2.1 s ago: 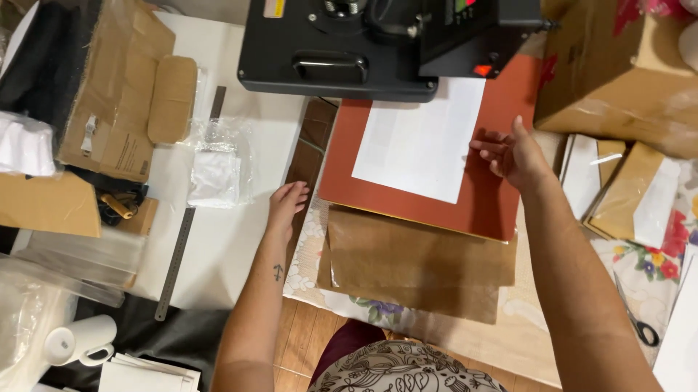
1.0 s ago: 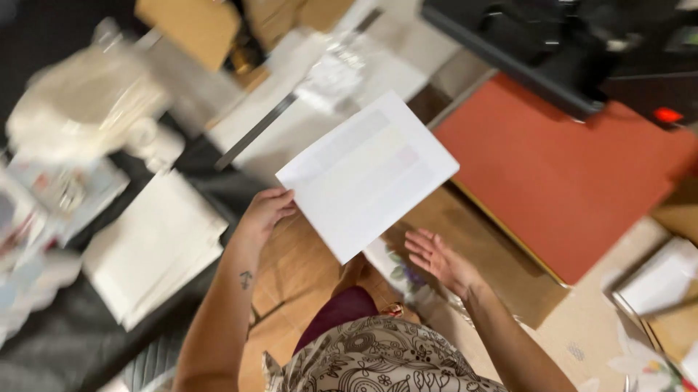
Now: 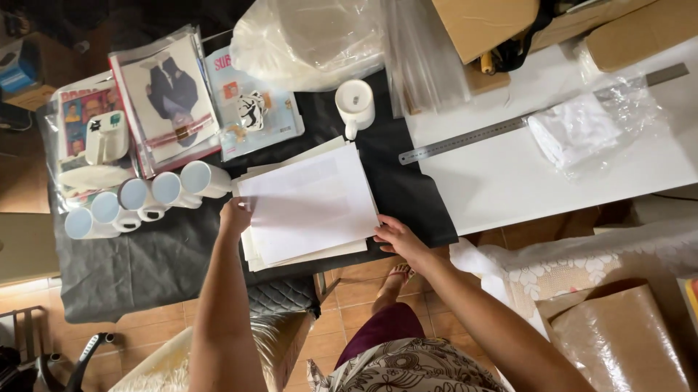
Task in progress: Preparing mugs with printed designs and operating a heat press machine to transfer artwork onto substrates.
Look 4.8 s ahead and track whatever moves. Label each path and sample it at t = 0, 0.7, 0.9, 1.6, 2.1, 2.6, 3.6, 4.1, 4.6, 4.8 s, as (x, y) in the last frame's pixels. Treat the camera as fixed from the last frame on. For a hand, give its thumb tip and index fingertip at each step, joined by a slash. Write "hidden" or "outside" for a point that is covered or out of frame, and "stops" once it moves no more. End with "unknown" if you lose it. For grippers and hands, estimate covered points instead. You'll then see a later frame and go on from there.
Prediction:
white transfer sheet with faint stripes: (309, 205) (333, 228) (333, 228) (333, 228) (333, 228) (333, 228) (333, 228) hidden hidden hidden
brown Teflon sheet: (616, 343) (616, 343) (616, 343) (616, 343) (616, 343) (616, 343) (616, 343) (616, 343) (616, 343) (636, 372)
left hand: (251, 209)/(244, 199) (367, 198)/(370, 181) (517, 288)/(522, 258) outside outside outside outside outside outside (681, 328)/(680, 306)
right hand: (374, 228)/(377, 218) (438, 267)/(439, 252) (533, 346)/(546, 319) outside outside outside outside outside outside outside

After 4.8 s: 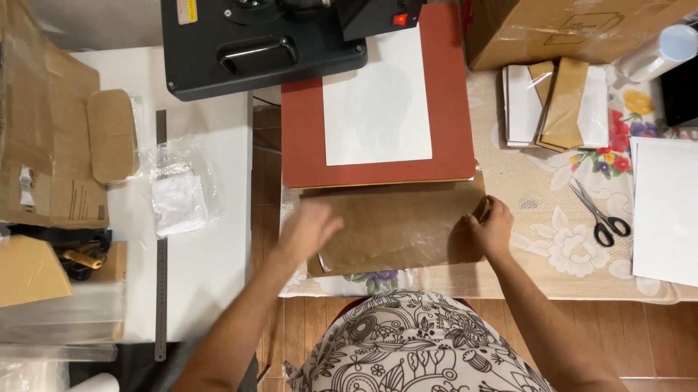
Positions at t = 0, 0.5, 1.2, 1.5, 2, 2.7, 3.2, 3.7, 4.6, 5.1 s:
brown Teflon sheet: (395, 229) (389, 229) (392, 204) (387, 191) (385, 194) (380, 106) (375, 107) (375, 108) (376, 181) (376, 181)
black swing-away heat press head: (262, 27) (262, 27) (262, 27) (262, 27) (262, 27) (262, 27) (262, 27) (262, 27) (265, 34) (325, 71)
left hand: (339, 224)/(328, 213) (324, 276)/(330, 255) (270, 178)/(275, 174) (294, 173)/(254, 162) (307, 225)/(300, 222) (290, 170)/(277, 162) (288, 185)/(280, 185) (271, 122)/(240, 104) (311, 97)/(288, 66) (425, 120)/(404, 61)
right hand: (467, 217)/(489, 197) (485, 224)/(467, 210) (492, 152)/(496, 153) (490, 126)/(508, 125) (470, 205)/(476, 196) (468, 155)/(480, 147) (467, 162)/(481, 152) (454, 167)/(472, 142) (325, 105)/(338, 84) (402, 73)/(432, 49)

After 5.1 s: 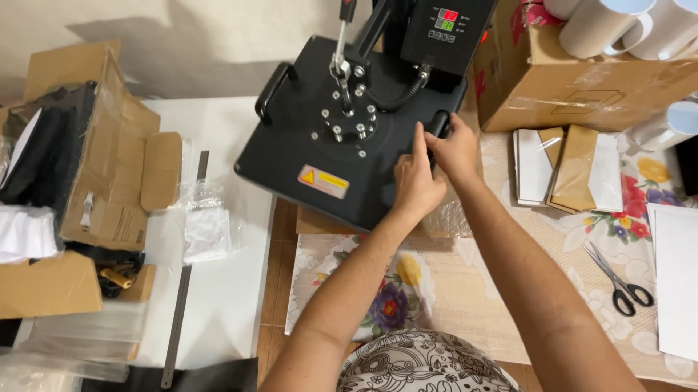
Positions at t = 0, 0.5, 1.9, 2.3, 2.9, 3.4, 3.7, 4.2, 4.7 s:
black swing-away heat press head: (349, 128) (384, 140) (393, 137) (387, 137) (386, 140) (388, 142) stops
left hand: (436, 176)/(418, 125) (292, 93)/(282, 87) (313, 106)/(301, 85) (312, 112)/(301, 89) (313, 116)/(303, 97) (314, 116)/(304, 96) (314, 114)/(302, 95) (316, 115)/(302, 100) (316, 115)/(302, 107)
right hand: (418, 133)/(447, 114) (463, 120)/(476, 103) unknown

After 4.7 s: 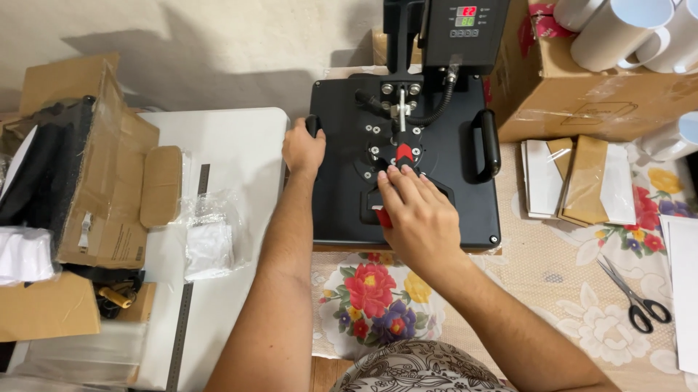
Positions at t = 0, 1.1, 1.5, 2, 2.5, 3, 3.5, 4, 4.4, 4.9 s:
left hand: (320, 132)/(305, 124) (320, 132)/(309, 135) (320, 132)/(309, 135) (321, 132)/(310, 136) (319, 132)/(297, 112) (320, 134)/(309, 112) (320, 134)/(311, 118) stops
right hand: (389, 202)/(380, 177) (393, 200)/(382, 175) (401, 201)/(383, 175) stops

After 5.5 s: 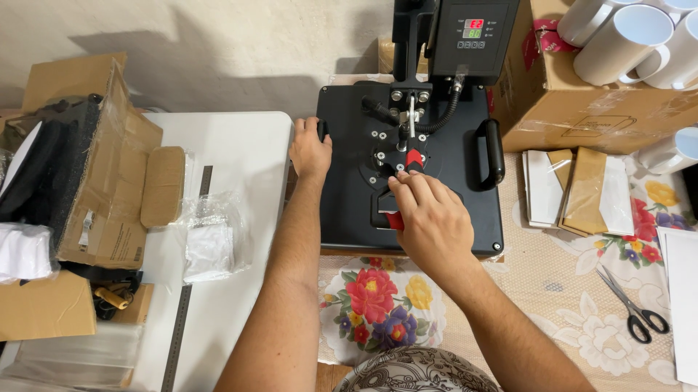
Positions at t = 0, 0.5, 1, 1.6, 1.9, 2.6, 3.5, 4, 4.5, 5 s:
black swing-away heat press head: (409, 164) (409, 164) (409, 164) (409, 164) (407, 163) (414, 156) (415, 159) (410, 158) (397, 159) (394, 163)
right hand: (412, 208)/(393, 181) (411, 209)/(393, 182) (411, 208)/(393, 181) (410, 208)/(393, 181) (409, 207)/(394, 182) (400, 200)/(392, 180) (398, 207)/(390, 185) (395, 207)/(388, 184) (397, 207)/(390, 186) (404, 209)/(389, 191)

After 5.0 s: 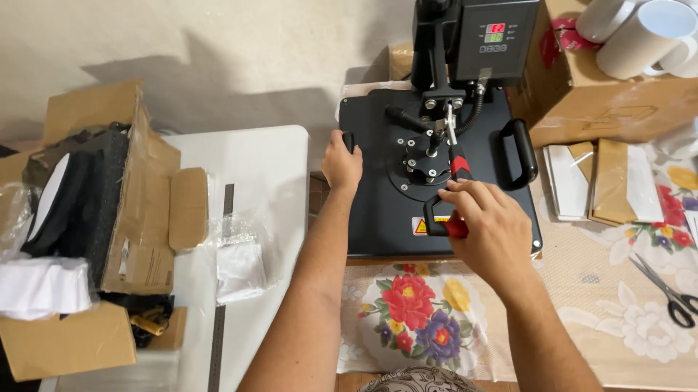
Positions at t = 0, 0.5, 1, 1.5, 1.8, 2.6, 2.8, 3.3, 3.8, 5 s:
black swing-away heat press head: (434, 169) (431, 172) (446, 168) stops
left hand: (354, 147)/(342, 136) (354, 147)/(340, 136) (354, 147)/(340, 147) (353, 147)/(343, 151) stops
right hand: (460, 214)/(445, 198) (461, 217)/(444, 197) (448, 218)/(443, 194) (446, 221)/(446, 192) (446, 223)/(444, 193) (442, 215)/(444, 193) (445, 214)/(445, 193) (448, 215)/(446, 191) (451, 215)/(446, 188) (448, 222)/(446, 188)

